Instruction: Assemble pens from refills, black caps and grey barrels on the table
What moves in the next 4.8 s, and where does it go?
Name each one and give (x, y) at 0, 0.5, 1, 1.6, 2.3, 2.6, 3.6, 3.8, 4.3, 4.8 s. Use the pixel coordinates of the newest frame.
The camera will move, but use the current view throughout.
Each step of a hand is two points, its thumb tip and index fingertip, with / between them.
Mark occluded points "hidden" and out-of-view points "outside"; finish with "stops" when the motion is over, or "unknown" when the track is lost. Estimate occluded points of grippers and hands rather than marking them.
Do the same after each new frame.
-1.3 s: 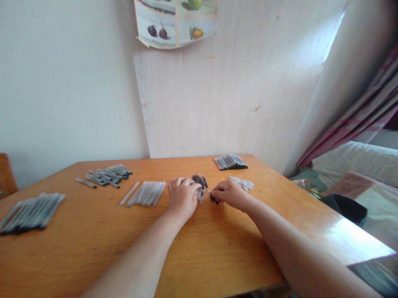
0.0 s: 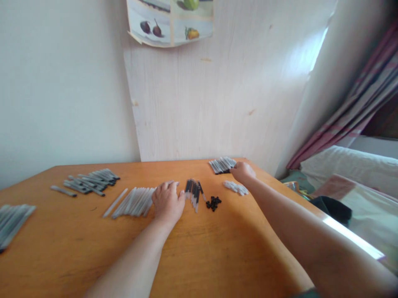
left hand: (181, 192)/(178, 185) (182, 192)/(179, 187) (181, 193)/(180, 187) (182, 193)/(180, 188) (179, 193)/(181, 189) (180, 193)/(181, 189) (153, 188)/(155, 186) (142, 188)/(143, 187) (149, 197)/(145, 194) (152, 198)/(148, 197)
right hand: (233, 171)/(234, 172) (227, 169)/(228, 170) (226, 169)/(227, 170) (226, 170)/(227, 171) (234, 167)/(233, 167) (230, 169)/(229, 170) (212, 182)/(212, 184) (214, 183)/(214, 185) (211, 183)/(212, 185) (210, 183)/(211, 186)

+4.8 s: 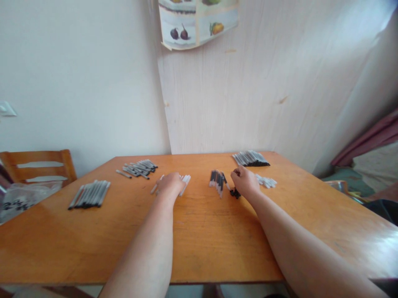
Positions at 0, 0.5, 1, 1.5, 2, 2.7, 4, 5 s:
left hand: (182, 183)/(179, 182) (183, 176)/(174, 176) (185, 179)/(178, 176) (188, 178)/(180, 178) (194, 179)/(190, 178) (195, 180)/(190, 179) (193, 171)/(189, 170) (188, 180)/(185, 183)
right hand: (234, 173)/(234, 176) (233, 174)/(233, 176) (232, 173)/(233, 176) (235, 176)/(234, 178) (231, 186)/(232, 186) (236, 190)/(235, 190) (249, 194)/(251, 195) (242, 174)/(243, 175)

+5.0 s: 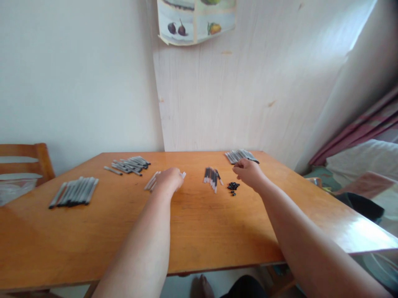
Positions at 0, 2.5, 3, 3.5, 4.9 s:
translucent grey pen barrel: (182, 177) (193, 173) (193, 172) (191, 166) (208, 177)
thin black ink refill: (220, 177) hidden (217, 180) hidden (227, 161)
left hand: (183, 176)/(179, 180) (191, 176)/(191, 174) (191, 174)/(191, 172) (191, 171)/(195, 167) (215, 181)/(214, 184)

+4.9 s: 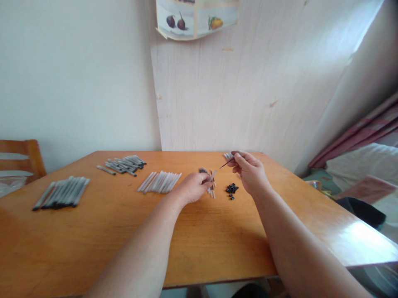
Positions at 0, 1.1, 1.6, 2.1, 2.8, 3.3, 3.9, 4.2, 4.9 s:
right hand: (237, 155)/(233, 155) (234, 168)/(235, 170) unknown

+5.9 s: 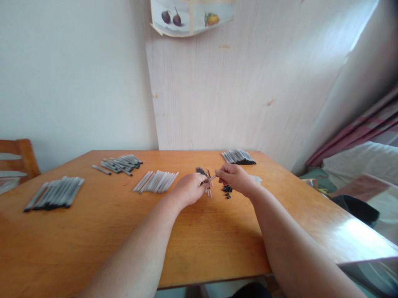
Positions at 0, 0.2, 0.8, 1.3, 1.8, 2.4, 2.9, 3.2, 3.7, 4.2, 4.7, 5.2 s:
translucent grey pen barrel: (208, 182) (208, 182) (207, 181) (207, 181) (207, 180) (209, 179) (212, 176) (212, 177) (212, 177) (206, 170) stops
small black end cap: (217, 175) (217, 177) (216, 172) (216, 171) (216, 171) (217, 169) (220, 167) (220, 168) (220, 169) (210, 159) stops
left hand: (209, 186)/(210, 187) (209, 187)/(210, 187) (209, 184)/(209, 187) (210, 185)/(209, 187) (212, 183)/(211, 187) (214, 182)/(211, 184) (214, 180)/(214, 184) (214, 182)/(212, 186) (214, 184)/(212, 185) (207, 175)/(207, 176) stops
right hand: (216, 172)/(221, 179) (214, 171)/(223, 181) (217, 171)/(218, 176) (217, 170)/(217, 174) (218, 168)/(219, 174) (218, 166)/(220, 172) (221, 163)/(223, 170) (221, 164)/(223, 171) (221, 164)/(222, 171) (246, 168)/(244, 170) (241, 176)/(244, 174) (242, 175)/(244, 176)

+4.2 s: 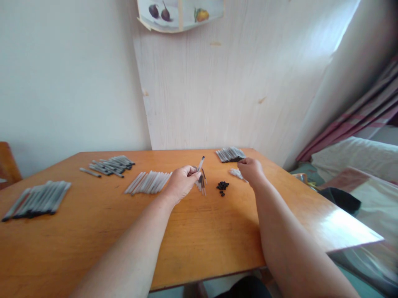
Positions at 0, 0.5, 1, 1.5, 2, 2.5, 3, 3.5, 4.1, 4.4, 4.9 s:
translucent grey pen barrel: (199, 169) (198, 168) (197, 166) (183, 162) (182, 164) (185, 164) (185, 163) (185, 163) (185, 162) (186, 163) (198, 166)
small black end cap: (203, 157) (202, 157) (201, 156) (177, 147) (172, 149) (177, 151) (175, 150) (174, 150) (174, 149) (177, 150) (201, 153)
clear pen cap: hidden hidden (236, 172) (213, 167) (195, 181) (195, 177) (194, 173) (194, 173) (194, 172) (195, 176) (197, 179)
left hand: (201, 174)/(200, 175) (200, 173)/(199, 174) (199, 172)/(198, 173) (188, 162)/(186, 164) (187, 161)/(185, 164) (191, 163)/(189, 166) (191, 162)/(189, 165) (190, 162)/(189, 165) (190, 162)/(188, 164) (192, 162)/(190, 166) (202, 170)/(203, 169)
right hand: (239, 166)/(237, 168) (235, 173)/(237, 172) (235, 173)/(237, 174) (213, 172)/(215, 174) (195, 185)/(197, 186) (195, 183)/(198, 185) (196, 179)/(199, 181) (196, 177)/(199, 180) (197, 176)/(199, 181) (206, 168)/(208, 174) (214, 159)/(213, 163)

